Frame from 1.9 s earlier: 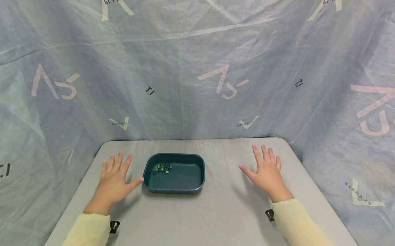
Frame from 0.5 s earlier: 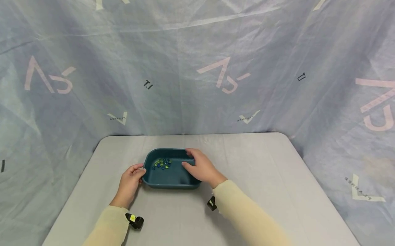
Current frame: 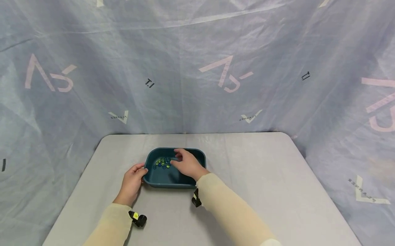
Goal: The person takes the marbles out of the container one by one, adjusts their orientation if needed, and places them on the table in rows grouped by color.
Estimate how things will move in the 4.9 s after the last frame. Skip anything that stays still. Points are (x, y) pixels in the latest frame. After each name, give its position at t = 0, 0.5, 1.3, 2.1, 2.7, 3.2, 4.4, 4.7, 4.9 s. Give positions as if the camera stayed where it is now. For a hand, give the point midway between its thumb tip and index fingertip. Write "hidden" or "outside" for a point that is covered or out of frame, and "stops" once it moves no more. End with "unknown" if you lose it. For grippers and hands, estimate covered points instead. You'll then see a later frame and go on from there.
green glass marble: (168, 166) (168, 166) (167, 164) (166, 165) (166, 166) (166, 166) (188, 155) (199, 153) (206, 150)
right hand: (172, 156) (165, 163) (166, 165) (165, 166) (165, 168) (165, 169) (187, 157) (199, 154) (206, 151)

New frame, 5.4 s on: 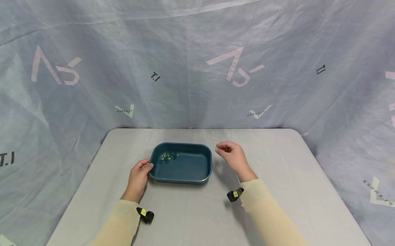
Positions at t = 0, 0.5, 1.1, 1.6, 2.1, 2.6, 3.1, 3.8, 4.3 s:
green glass marble: (217, 148) (218, 153) (218, 156) stops
right hand: (217, 148) (218, 154) (218, 157) (218, 159) (218, 159) (218, 160) (219, 154) (198, 148) (184, 144)

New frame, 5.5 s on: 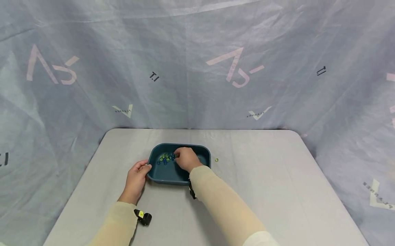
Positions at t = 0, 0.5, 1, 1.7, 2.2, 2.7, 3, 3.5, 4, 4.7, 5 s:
green glass marble: (176, 156) (176, 157) (177, 159) (173, 160) (175, 158) (188, 154) (201, 151) (218, 154) (223, 159) stops
right hand: (174, 157) (176, 157) (177, 161) (174, 161) (175, 160) (188, 156) (202, 152) (219, 155) (224, 160) stops

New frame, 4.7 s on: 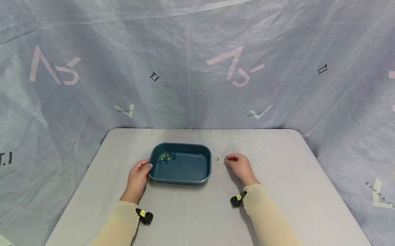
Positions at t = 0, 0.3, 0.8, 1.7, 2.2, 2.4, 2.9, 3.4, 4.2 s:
right hand: (226, 161) (226, 160) (225, 160) (226, 160) (226, 160) (227, 158) (217, 150) (193, 147) (171, 149)

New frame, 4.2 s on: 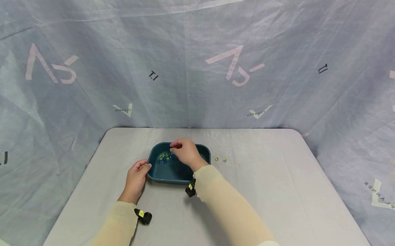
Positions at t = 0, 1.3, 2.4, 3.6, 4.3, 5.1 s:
green glass marble: (168, 159) (166, 159) (168, 160) (171, 159) (193, 150) (221, 149)
right hand: (170, 149) (166, 160) (171, 163) (171, 160) (193, 151) (221, 149)

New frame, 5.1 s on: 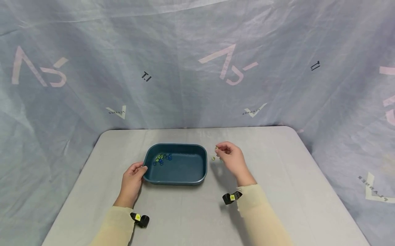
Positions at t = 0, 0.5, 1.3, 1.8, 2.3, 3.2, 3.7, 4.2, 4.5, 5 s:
green glass marble: (217, 148) (226, 150) (229, 158) (229, 159) (228, 160) (227, 159) (228, 159) (228, 159) hidden hidden
right hand: (217, 149) (226, 151) (229, 159) (229, 159) (228, 160) (228, 159) (229, 159) (229, 158) (227, 155) (210, 147)

